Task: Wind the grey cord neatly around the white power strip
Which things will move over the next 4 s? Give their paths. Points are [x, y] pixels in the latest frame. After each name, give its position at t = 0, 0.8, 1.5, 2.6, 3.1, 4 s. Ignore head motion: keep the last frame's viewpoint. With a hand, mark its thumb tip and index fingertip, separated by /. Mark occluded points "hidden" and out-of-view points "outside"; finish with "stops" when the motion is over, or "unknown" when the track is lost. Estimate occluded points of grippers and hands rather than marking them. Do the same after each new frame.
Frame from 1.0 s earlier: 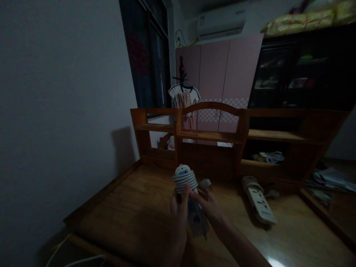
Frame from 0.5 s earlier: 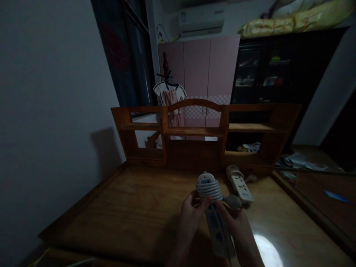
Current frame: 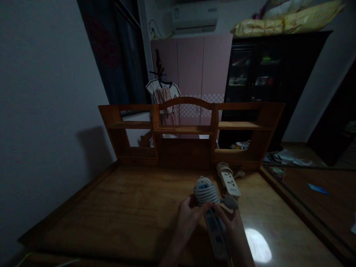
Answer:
white power strip with grey cord: [212, 217] [215, 218] [215, 217] [206, 212] [210, 215] [214, 213]
left hand: [210, 203]/[206, 196] [212, 196]/[208, 194] [211, 195]/[209, 193] [198, 190]/[199, 189] [204, 193]/[198, 189] [210, 199]/[205, 191]

